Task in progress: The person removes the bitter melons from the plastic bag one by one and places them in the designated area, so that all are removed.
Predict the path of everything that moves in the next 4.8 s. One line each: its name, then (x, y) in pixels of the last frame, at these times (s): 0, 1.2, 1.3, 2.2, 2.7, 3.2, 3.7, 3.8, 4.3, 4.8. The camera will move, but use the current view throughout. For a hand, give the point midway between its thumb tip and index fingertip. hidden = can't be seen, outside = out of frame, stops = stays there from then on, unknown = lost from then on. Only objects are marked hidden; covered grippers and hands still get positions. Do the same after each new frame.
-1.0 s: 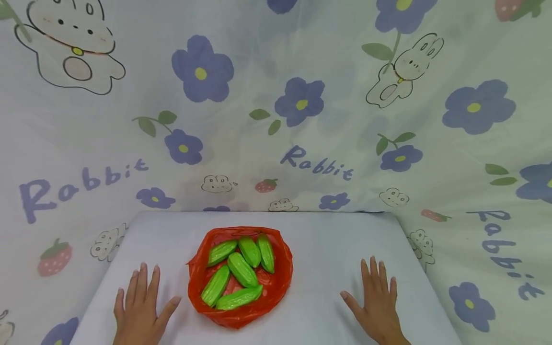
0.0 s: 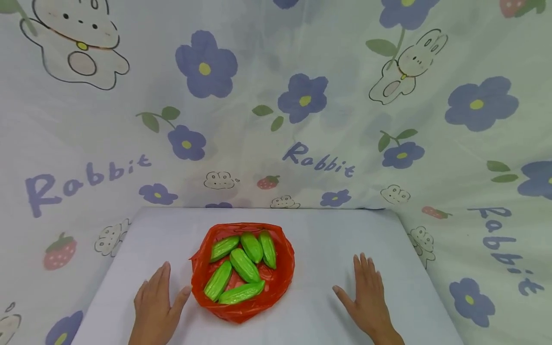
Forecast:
left hand: (169, 277) (191, 284) stops
right hand: (337, 274) (311, 264) (310, 265) (275, 269) (254, 278) (238, 285) (236, 295) stops

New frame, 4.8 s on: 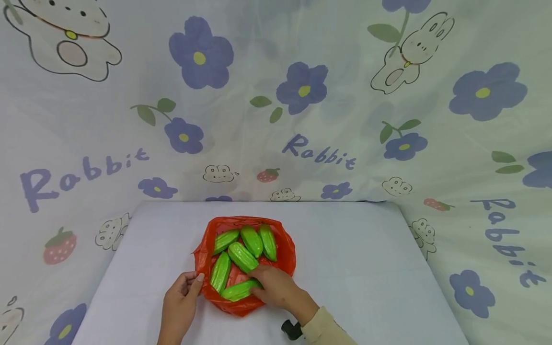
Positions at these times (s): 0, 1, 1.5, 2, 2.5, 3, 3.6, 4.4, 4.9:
green bitter melon: (241, 289) (245, 290) (244, 290) (246, 286) (248, 282) (253, 278) (260, 277) (281, 271) (297, 264)
right hand: (238, 288) (241, 293) (241, 292) (243, 288) (246, 283) (250, 281) (257, 279) (277, 277) (294, 273)

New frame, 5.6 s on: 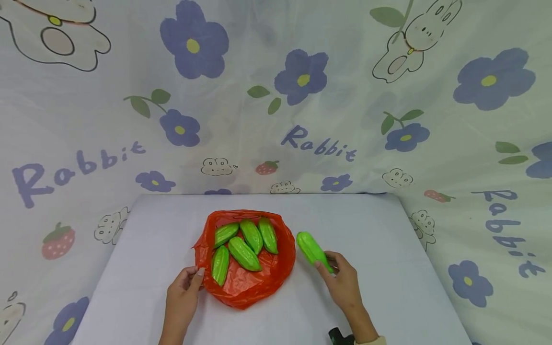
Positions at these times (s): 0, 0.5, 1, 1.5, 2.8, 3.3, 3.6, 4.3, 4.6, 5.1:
green bitter melon: (314, 252) (323, 248) (329, 246) (326, 245) (326, 240) stops
right hand: (310, 260) (320, 257) (326, 253) (323, 253) (323, 248) (324, 246) stops

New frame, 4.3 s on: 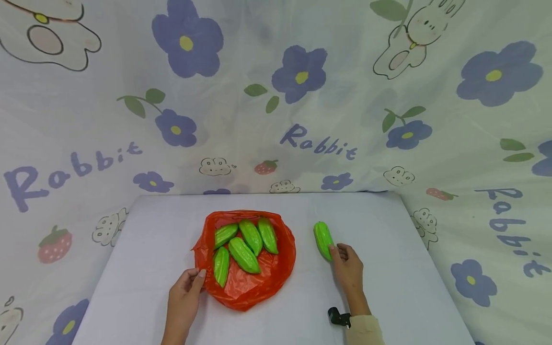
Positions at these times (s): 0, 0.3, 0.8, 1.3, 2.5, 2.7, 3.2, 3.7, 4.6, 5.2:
right hand: (327, 247) (327, 248) (328, 248) (326, 241) (260, 247) stops

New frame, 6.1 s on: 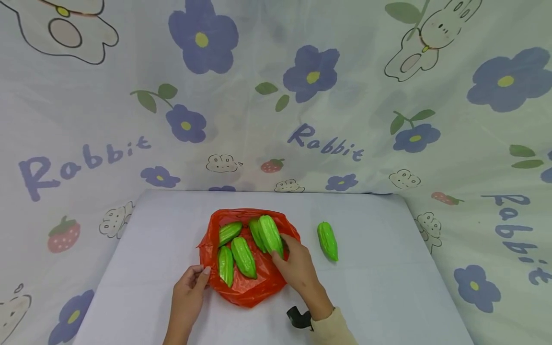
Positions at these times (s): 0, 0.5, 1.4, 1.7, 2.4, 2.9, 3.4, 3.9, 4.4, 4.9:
green bitter melon: (271, 237) (282, 241) (298, 249) (299, 250) (306, 253) (311, 253) (319, 252) (333, 248) (346, 247) (353, 245)
right hand: (266, 245) (278, 251) (294, 260) (295, 261) (302, 264) (307, 264) (315, 263) (331, 262) (344, 259) (350, 255)

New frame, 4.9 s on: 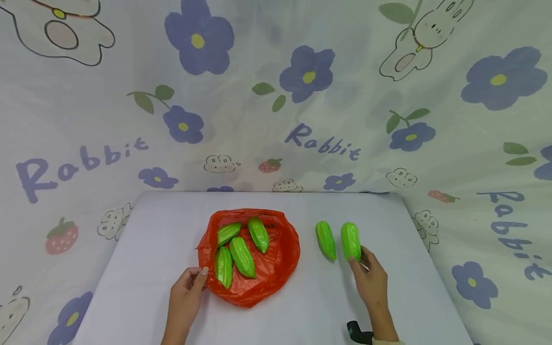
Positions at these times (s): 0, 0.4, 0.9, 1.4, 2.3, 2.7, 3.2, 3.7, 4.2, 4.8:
green bitter melon: (351, 243) (352, 244) (349, 241) (347, 240) (344, 238) stops

